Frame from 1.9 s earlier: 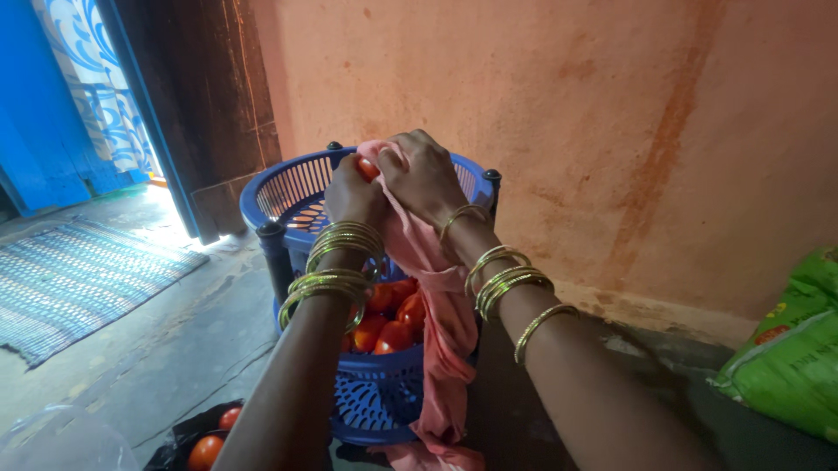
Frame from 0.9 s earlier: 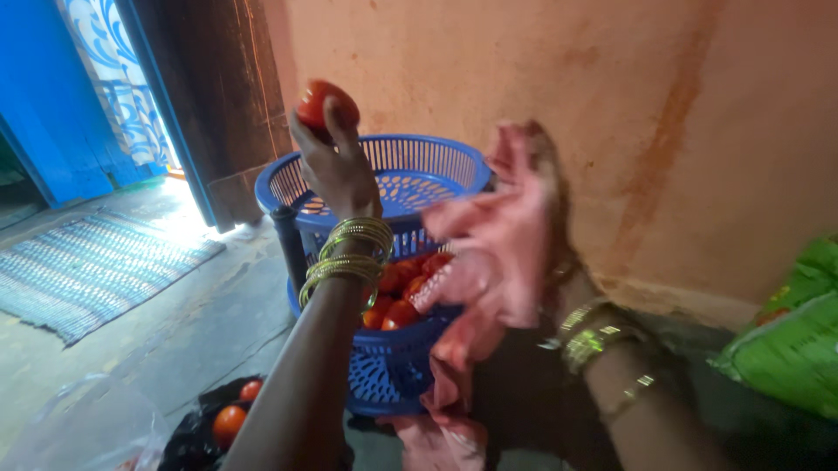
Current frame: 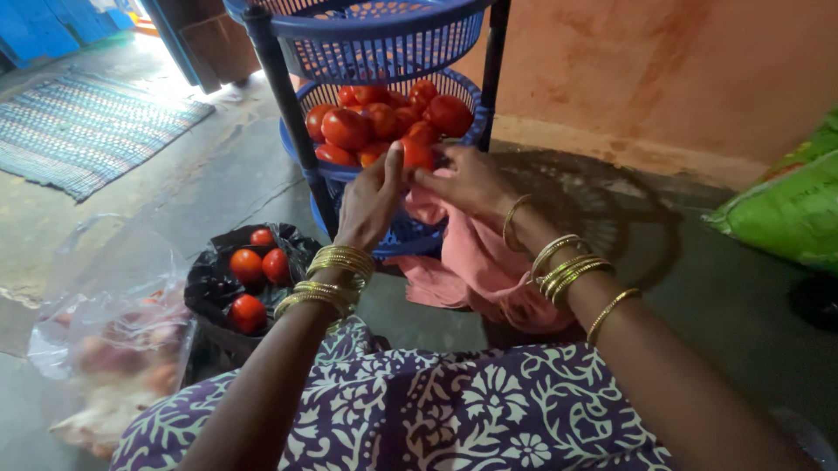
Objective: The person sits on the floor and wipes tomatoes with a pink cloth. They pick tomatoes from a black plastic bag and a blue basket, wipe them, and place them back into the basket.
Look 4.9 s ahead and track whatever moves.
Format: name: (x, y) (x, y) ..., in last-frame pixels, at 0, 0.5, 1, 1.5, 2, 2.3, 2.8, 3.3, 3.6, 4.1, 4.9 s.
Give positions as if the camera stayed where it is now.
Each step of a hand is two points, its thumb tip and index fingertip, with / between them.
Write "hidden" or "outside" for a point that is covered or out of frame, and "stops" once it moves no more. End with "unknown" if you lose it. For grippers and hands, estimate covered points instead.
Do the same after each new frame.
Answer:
pink cloth: (471, 255) (474, 253) (436, 271) (364, 309) (418, 316) (420, 317) (304, 319) (275, 220) (331, 203) (328, 183) (382, 174)
red tomato: (414, 156) (427, 143) (431, 159) (431, 159) (431, 159) (431, 159) (431, 159) hidden hidden hidden hidden
red tomato: (247, 313) (247, 313) (247, 313) (247, 313) (247, 313) (244, 336) (164, 249) (202, 176) (228, 126) (278, 31) (299, 30)
left hand: (396, 151)/(401, 167) (375, 165)/(359, 143) (312, 227)/(320, 223) (189, 312)/(199, 305) (218, 331)/(227, 318) (225, 331)/(227, 320) (164, 260)/(160, 246) outside outside (237, 4)/outside outside
right hand: (414, 173)/(417, 150) (418, 152)/(432, 122) (356, 202)/(358, 197) (230, 280)/(211, 265) (265, 322)/(273, 318) (265, 323)/(274, 318) (166, 251)/(203, 245) (146, 48)/(156, 38) (233, 19)/(233, 15) outside outside

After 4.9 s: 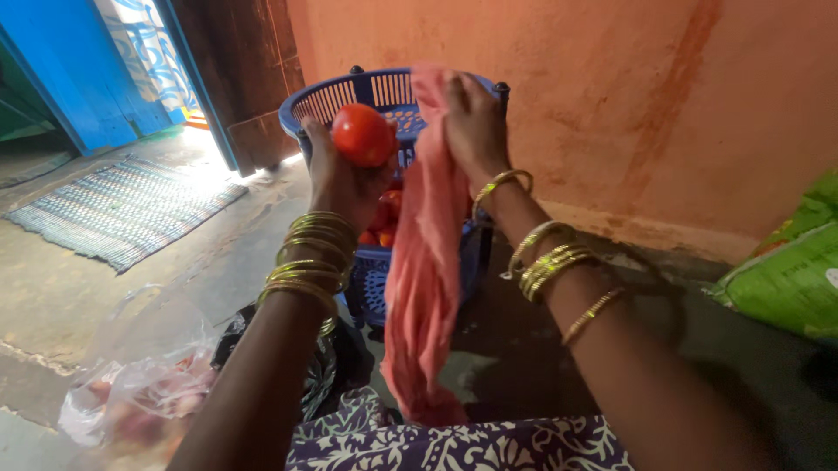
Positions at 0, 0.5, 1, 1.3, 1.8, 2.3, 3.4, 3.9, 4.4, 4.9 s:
pink cloth: (426, 249) (427, 238) (428, 246) (435, 229) (458, 240) (456, 248) (454, 248) (450, 254) (457, 234) (458, 227)
red tomato: (363, 135) (382, 100) (404, 92) (418, 87) (428, 81) hidden hidden hidden hidden (413, 76)
left hand: (303, 102)/(368, 111) (355, 89)/(409, 93) (357, 81)/(434, 98) (391, 58)/(444, 80) (398, 63)/(450, 73) (407, 63)/(447, 73) (400, 83)/(440, 102) (427, 82)/(440, 85) (409, 73)/(445, 91) (415, 76)/(451, 105)
right hand: (451, 77)/(448, 84) (385, 63)/(378, 56) (378, 104)/(390, 78) (452, 31)/(468, 27) (444, 63)/(457, 46) (437, 94)/(443, 61) (437, 129)/(446, 96) (441, 113)/(445, 78) (427, 64)/(433, 60) (436, 59)/(435, 62)

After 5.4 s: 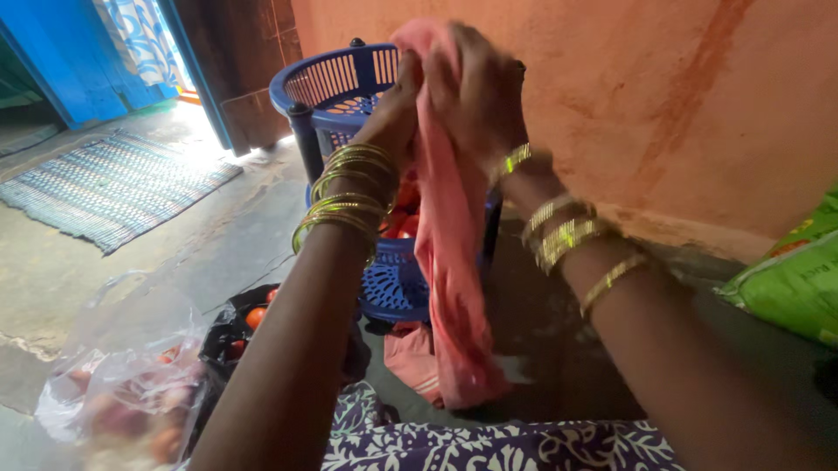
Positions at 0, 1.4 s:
pink cloth: (449, 229) (454, 249)
left hand: (414, 66)/(431, 65) (397, 45)/(439, 54)
right hand: (431, 47)/(438, 36) (428, 73)/(429, 46)

